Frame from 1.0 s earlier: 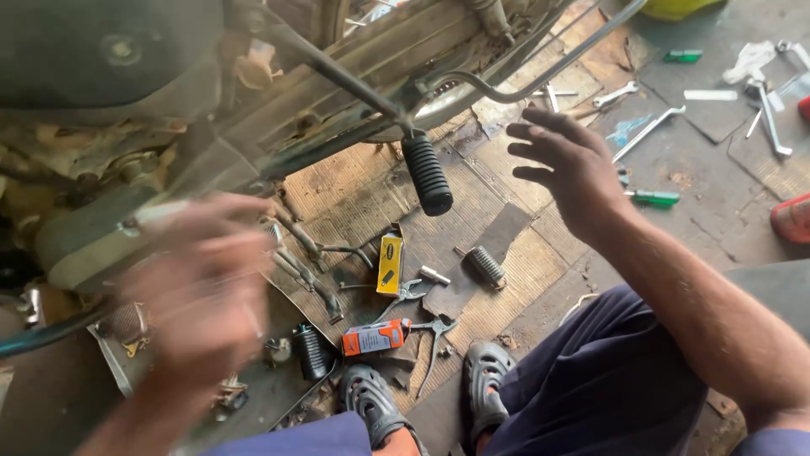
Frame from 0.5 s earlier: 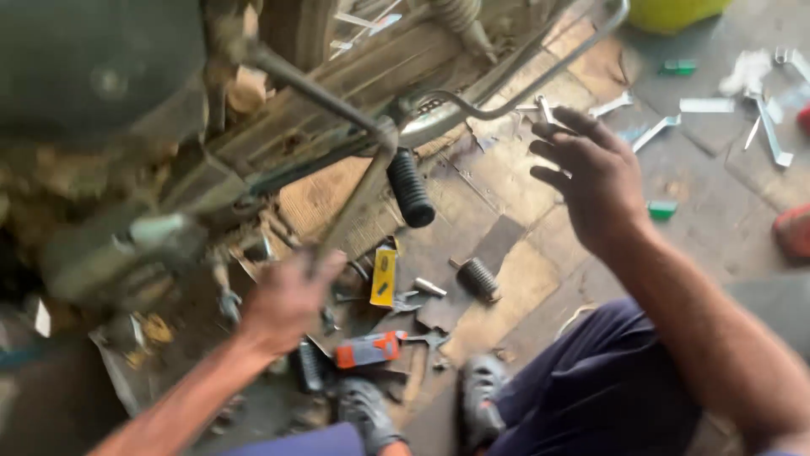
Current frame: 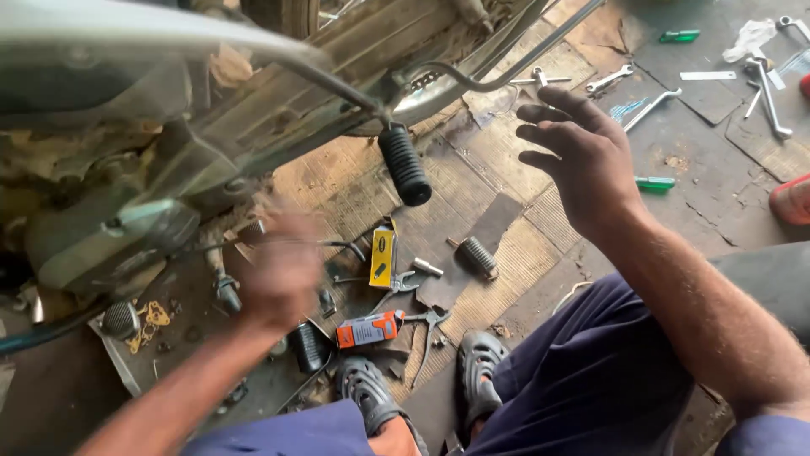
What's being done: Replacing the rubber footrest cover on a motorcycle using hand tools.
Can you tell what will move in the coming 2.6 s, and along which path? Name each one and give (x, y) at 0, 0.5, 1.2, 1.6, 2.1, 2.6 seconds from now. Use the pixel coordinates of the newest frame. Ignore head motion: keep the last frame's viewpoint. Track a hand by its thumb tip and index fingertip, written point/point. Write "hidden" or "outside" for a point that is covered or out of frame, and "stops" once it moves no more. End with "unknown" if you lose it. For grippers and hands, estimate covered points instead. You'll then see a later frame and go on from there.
L-shaped steel socket wrench handle: (371, 196) (381, 211) (368, 181) (382, 242) (425, 318) (366, 318)
left hand: (328, 247)/(322, 261) (345, 245)/(336, 263) (356, 250)/(354, 264) (366, 287)/(354, 300) (414, 344)/(403, 348) (240, 283)/(313, 300)
right hand: (548, 124)/(541, 92) (534, 133)/(529, 104) (524, 137)/(515, 111) (523, 133)/(514, 103) (405, 200)/(385, 194) (323, 250)/(304, 251)

